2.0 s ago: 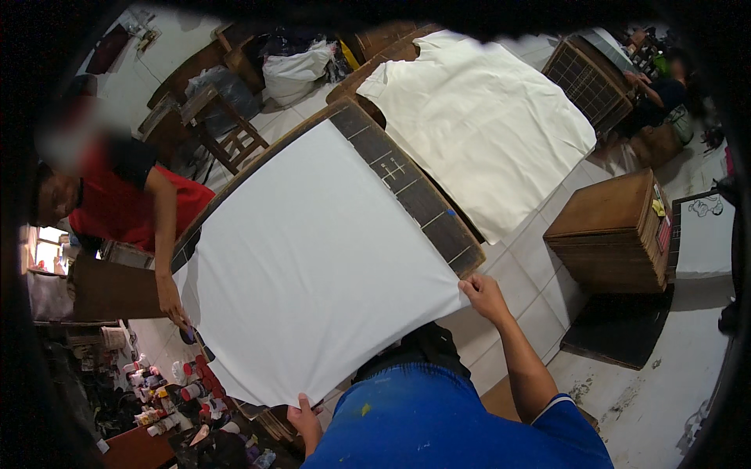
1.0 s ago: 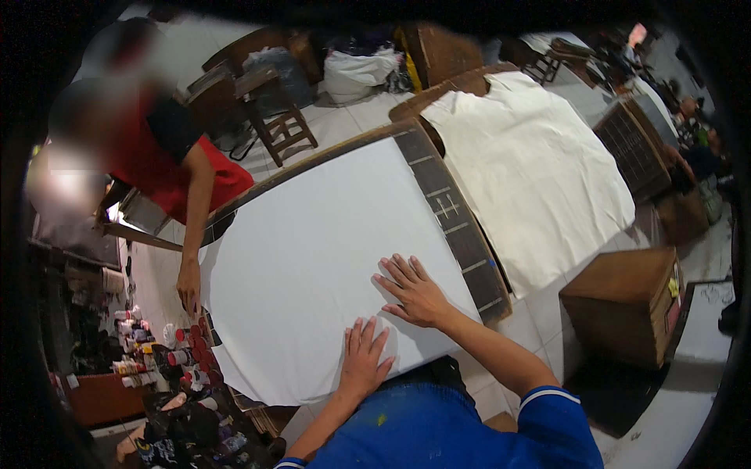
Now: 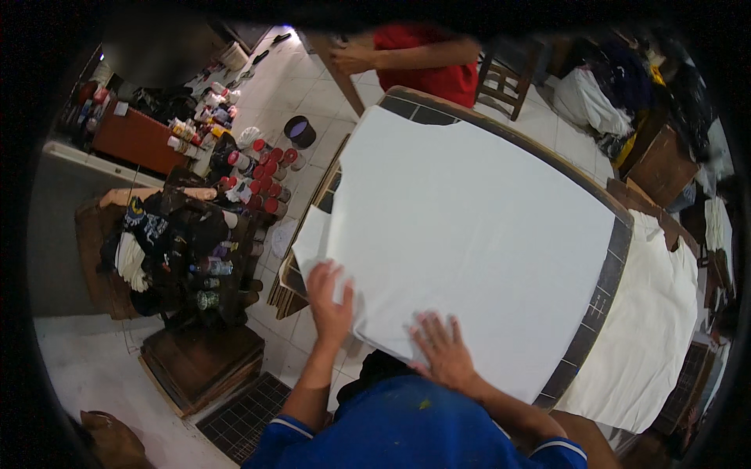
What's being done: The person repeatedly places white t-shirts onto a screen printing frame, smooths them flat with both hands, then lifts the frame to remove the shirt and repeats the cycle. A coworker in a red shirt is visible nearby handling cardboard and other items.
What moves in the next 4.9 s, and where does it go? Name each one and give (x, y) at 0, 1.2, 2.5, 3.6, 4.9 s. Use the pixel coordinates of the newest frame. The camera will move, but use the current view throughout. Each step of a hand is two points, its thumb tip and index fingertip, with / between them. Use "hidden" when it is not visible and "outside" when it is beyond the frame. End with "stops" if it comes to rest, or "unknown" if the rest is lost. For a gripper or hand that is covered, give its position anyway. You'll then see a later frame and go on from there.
white t-shirt panel: (464, 240) (430, 243) (436, 249) (511, 299) hidden
white t-shirt panel: (643, 322) (643, 322) (643, 322) (643, 322) (645, 349)
left hand: (350, 285)/(342, 270) (300, 243)/(295, 242) (312, 236)/(298, 216) (386, 329)/(365, 315) (558, 383)/(559, 373)
right hand: (416, 358)/(418, 320) (351, 264)/(348, 230) (366, 316)/(357, 282) (534, 405)/(535, 394) (650, 383)/(651, 377)

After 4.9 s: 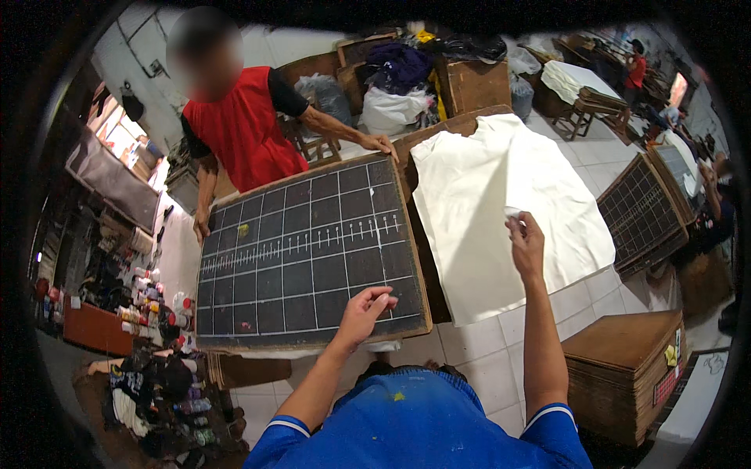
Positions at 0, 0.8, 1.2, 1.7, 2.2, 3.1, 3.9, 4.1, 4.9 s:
white t-shirt panel: (507, 211) (443, 222) (464, 258) (403, 255) (302, 256) (303, 281) (249, 288) (220, 257) (225, 143)
left hand: (386, 297)/(392, 292) (419, 159)/(443, 162) (445, 224)/(463, 221) (299, 268)/(303, 242) (184, 241)/(196, 240) (236, 325)/(249, 311) (144, 325)/(148, 311) (117, 290)/(121, 284) (115, 181)/(122, 176)
right hand: (511, 219)/(509, 215) (458, 373)/(461, 369) (487, 386)/(478, 390) (566, 311)/(551, 302) (445, 142)/(431, 138) (438, 289)/(431, 274) (434, 198)/(415, 185) (440, 156)/(423, 141) (363, 18)/(358, 23)

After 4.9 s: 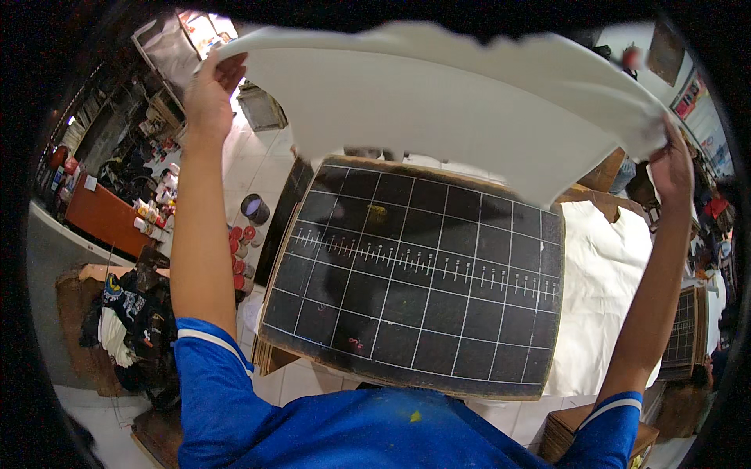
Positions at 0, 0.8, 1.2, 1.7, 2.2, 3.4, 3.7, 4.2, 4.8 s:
white t-shirt panel: (434, 100) (420, 247) (429, 251) (425, 263) (427, 270) (420, 289) (421, 284) (418, 284) (410, 285)
left hand: (213, 57)/(230, 55) (303, 270)/(310, 269) (304, 283)/(307, 291) (307, 296)/(311, 300) (290, 315)/(299, 317) (283, 335)/(293, 335) (284, 334)/(293, 335) (287, 334)/(296, 335) (297, 339)/(306, 340)
right hand: (663, 119)/(650, 110) (532, 305)/(525, 308) (532, 324)/(526, 327) (525, 337)/(524, 348) (522, 359)/(519, 367) (513, 383)/(511, 393) (512, 380)/(513, 390) (511, 382)/(514, 389) (517, 381)/(518, 391)

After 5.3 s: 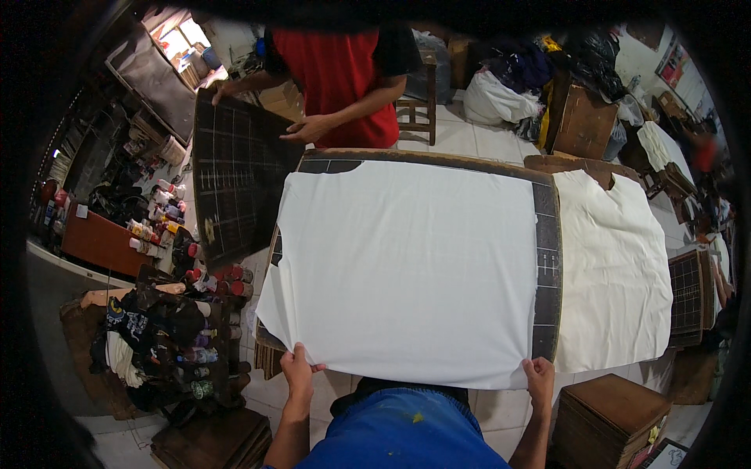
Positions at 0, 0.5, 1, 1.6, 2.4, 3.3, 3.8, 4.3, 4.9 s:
white t-shirt panel: (405, 272) (410, 273) (426, 273) (427, 274) (428, 273) (419, 268) (420, 258) (420, 253) (417, 249)
left hand: (298, 343)/(306, 345) (312, 344)/(316, 350) (328, 362)/(328, 364) (327, 363)/(326, 367) (328, 366)/(329, 368) (385, 329)/(375, 316) (414, 325)/(401, 296) (413, 330)/(401, 302) (415, 332)/(404, 304)
right hand: (525, 360)/(528, 371) (519, 369)/(521, 377) (515, 377)/(512, 385) (521, 377)/(523, 382) (528, 315)/(531, 320) (528, 273)/(534, 279) (516, 238)/(522, 225) (479, 231)/(461, 214) (433, 206)/(423, 180)

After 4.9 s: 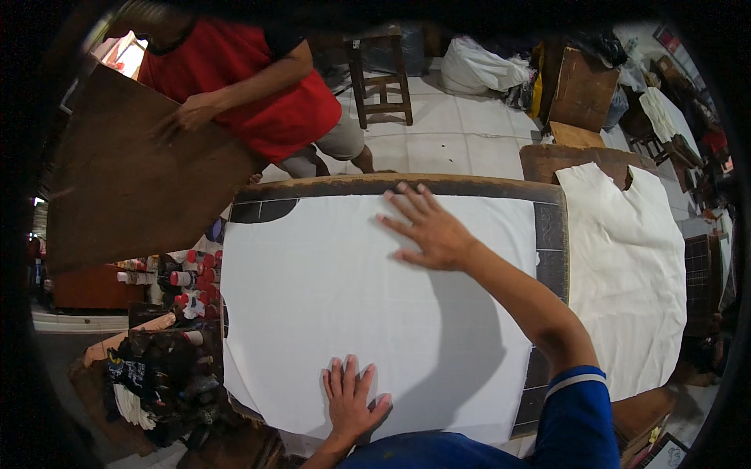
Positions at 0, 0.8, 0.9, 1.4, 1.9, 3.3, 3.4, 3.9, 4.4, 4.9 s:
white t-shirt panel: (378, 311) (381, 310) (380, 309) (390, 304) (401, 311) (421, 368) (417, 372) (394, 372) (336, 359) (296, 380)
left hand: (387, 397)/(372, 369) (385, 396)/(369, 369) (384, 395)/(369, 370) (382, 395)/(366, 370) (379, 393)/(363, 365) (374, 376)/(361, 351) (369, 379)/(359, 354) (265, 401)/(253, 388) (235, 364)/(240, 359) (224, 378)/(226, 378)
right hand: (394, 253)/(378, 217) (367, 246)/(352, 212) (386, 263)/(371, 225) (443, 234)/(475, 199) (470, 216)/(499, 189) (468, 382)/(500, 355) (491, 381)/(522, 353) (447, 411)/(470, 391) (399, 394)/(413, 367) (272, 373)/(258, 343)

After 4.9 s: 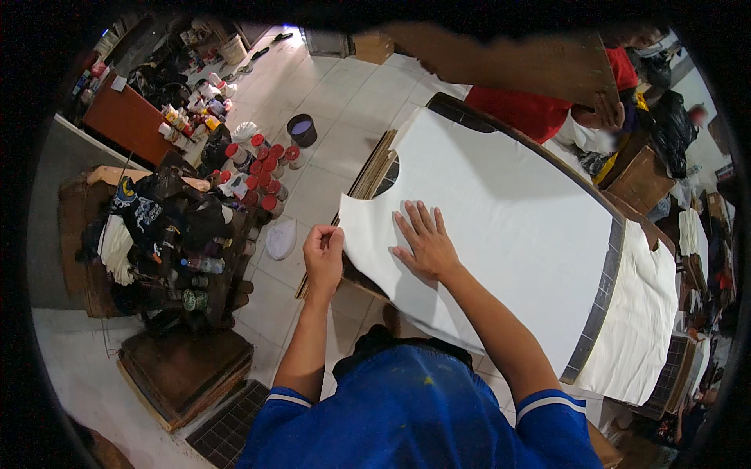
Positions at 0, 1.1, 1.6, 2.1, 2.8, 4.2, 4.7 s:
white t-shirt panel: (481, 240) (498, 242) (513, 239) (513, 236) (546, 272) hidden hidden
left hand: (341, 231)/(339, 233) (458, 279)/(459, 251) (496, 194)/(502, 163) (504, 172)/(500, 143) (499, 358)/(500, 332) (537, 382)/(547, 365) (535, 386)/(545, 370)
right hand: (395, 248)/(399, 213) (510, 288)/(520, 260) (508, 290)/(521, 265) (508, 288)/(521, 265) (586, 341)/(594, 331) (558, 378)/(565, 375) (560, 377)/(565, 375)

